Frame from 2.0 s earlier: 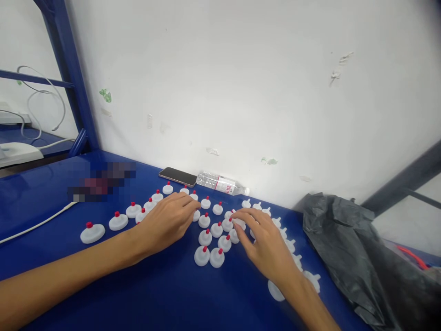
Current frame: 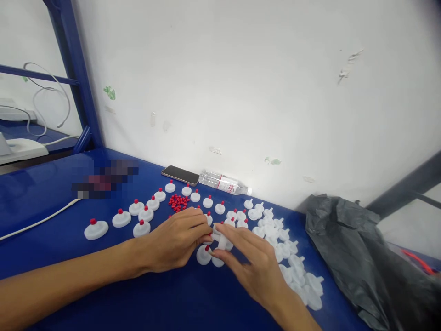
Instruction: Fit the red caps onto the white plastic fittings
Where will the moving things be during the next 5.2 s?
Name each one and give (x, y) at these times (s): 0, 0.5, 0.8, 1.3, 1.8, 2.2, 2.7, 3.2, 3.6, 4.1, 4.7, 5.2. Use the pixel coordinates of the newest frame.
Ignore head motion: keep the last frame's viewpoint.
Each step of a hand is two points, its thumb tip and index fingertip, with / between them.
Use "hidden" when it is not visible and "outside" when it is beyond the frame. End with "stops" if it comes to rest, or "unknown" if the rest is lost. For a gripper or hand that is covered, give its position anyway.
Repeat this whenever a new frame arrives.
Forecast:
white plastic fitting: (220, 237) (218, 242) (218, 238) (192, 232) (188, 233) (188, 233) (188, 233) (188, 233) hidden hidden hidden hidden
small red cap: (210, 235) (202, 231) (198, 229) (191, 226) (190, 225) (190, 225) (190, 225) (190, 225) hidden hidden hidden hidden
white plastic fitting: hidden hidden hidden hidden (257, 224) (258, 223) (257, 223) (251, 219) (235, 225) (222, 237) (225, 234) (227, 231)
left hand: (209, 235)/(209, 240) (203, 237)/(204, 250) (205, 234)/(204, 244) (191, 228)/(186, 232) (181, 202)/(182, 205) (181, 207)/(181, 209) (182, 207)/(184, 213) (191, 207)/(189, 209) (204, 223)/(206, 223) (205, 232)/(214, 228) (203, 230)/(216, 227) (205, 239)/(216, 233)
right hand: (217, 251)/(216, 224) (215, 253)/(212, 230) (213, 250)/(214, 223) (255, 215)/(249, 211) (252, 224)/(248, 222) (257, 225)/(250, 224) (255, 222)/(249, 221) (249, 219)/(243, 215) (235, 231)/(232, 222) (221, 246)/(216, 237) (225, 246)/(219, 232) (229, 244)/(222, 229)

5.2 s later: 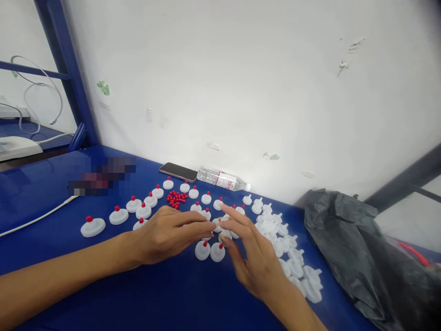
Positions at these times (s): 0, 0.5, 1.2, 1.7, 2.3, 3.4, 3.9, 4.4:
white plastic fitting: (225, 226) (222, 235) (218, 228) (209, 241) (193, 263) (220, 227) (211, 246) (210, 246)
left hand: (203, 235)/(214, 228) (206, 237)/(215, 234) (204, 229)/(209, 228) (202, 232)/(206, 229) (216, 223)/(212, 225) (211, 225)/(216, 225) (214, 245)/(214, 237) (215, 247)/(228, 218)
right hand: (227, 239)/(220, 224) (221, 244)/(214, 221) (219, 237)/(212, 222) (221, 236)/(219, 240) (211, 254)/(192, 251) (223, 236)/(218, 217) (212, 254)/(214, 219) (210, 255)/(209, 226)

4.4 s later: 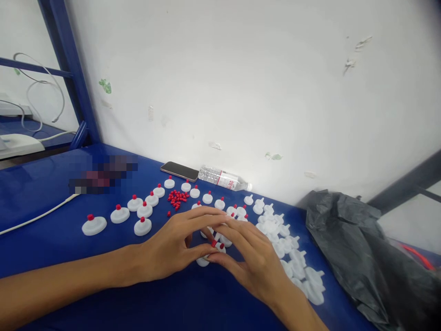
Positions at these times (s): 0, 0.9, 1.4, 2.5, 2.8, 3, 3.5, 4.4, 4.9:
white fitting with red cap: (203, 260) (203, 260) (203, 260) (203, 260) (203, 260) (203, 260) (203, 260) (205, 232) (203, 233)
left hand: (217, 247)/(230, 219) (216, 251)/(229, 229) (212, 250)/(226, 229) (194, 221)/(196, 221) unknown
right hand: (212, 255)/(212, 226) (210, 257)/(206, 247) (209, 258)/(205, 246) (239, 222)/(244, 222) (233, 232)/(239, 236) (228, 239)/(233, 241) (224, 242)/(227, 236) (259, 221)/(253, 214) (259, 222)/(253, 218)

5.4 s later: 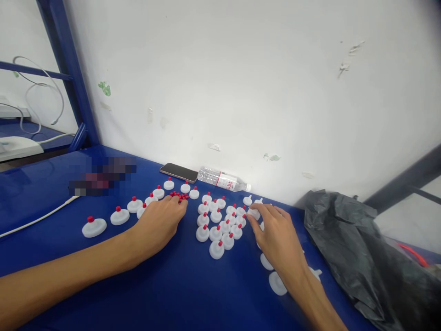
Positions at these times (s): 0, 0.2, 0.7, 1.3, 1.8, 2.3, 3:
white plastic fitting: (254, 214) (252, 209) (224, 228) (216, 233) (209, 242) (225, 224) (226, 209)
left hand: (174, 211)/(182, 213) (189, 213)/(191, 217) (208, 232)/(220, 231) (216, 245)/(222, 211) (215, 272)/(229, 255) (211, 230)/(222, 215) (198, 223)/(208, 224)
right hand: (252, 214)/(249, 208) (251, 214)/(245, 204) (229, 234)/(218, 218) (232, 242)/(216, 235) (222, 255)/(208, 251) (235, 232)/(226, 228) (237, 216)/(226, 208)

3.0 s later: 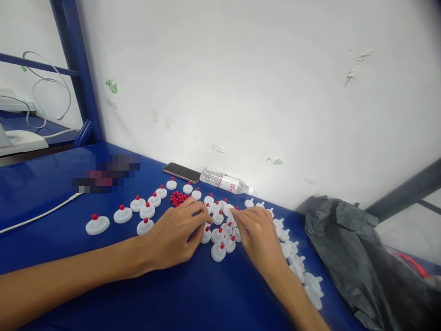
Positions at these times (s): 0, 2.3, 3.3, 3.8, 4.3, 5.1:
white plastic fitting: hidden (241, 223) (224, 235) (222, 242) (220, 244) (203, 254)
small red cap: hidden hidden (211, 229) (207, 237) (208, 240) hidden
left hand: (201, 225)/(211, 226) (204, 217)/(215, 214) (202, 227)/(216, 232) (205, 236)/(206, 249) (205, 237)/(205, 253) (203, 243)/(199, 253)
right hand: (240, 218)/(229, 210) (242, 226)/(234, 215) (233, 244)/(224, 243) (232, 250)/(223, 254) (235, 257)/(222, 265) (263, 228)/(261, 223)

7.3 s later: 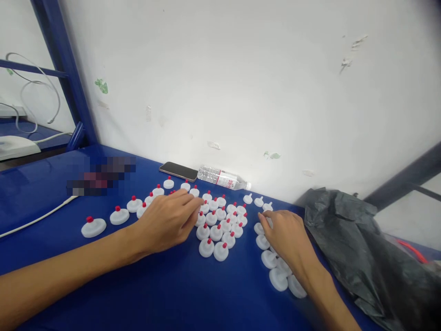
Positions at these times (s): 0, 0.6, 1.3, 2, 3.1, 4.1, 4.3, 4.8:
white plastic fitting: (267, 222) (262, 229) (257, 213) (226, 230) (224, 236) (221, 251) (221, 244) (210, 276)
small red cap: hidden hidden hidden hidden (211, 237) (210, 238) (210, 239) (208, 267)
right hand: (261, 213)/(262, 219) (255, 226)/(259, 227) (254, 215)/(250, 206) (228, 238)/(222, 226) (224, 247)/(223, 239) (217, 259)/(217, 260) (219, 255)/(220, 247) (265, 222)/(263, 212)

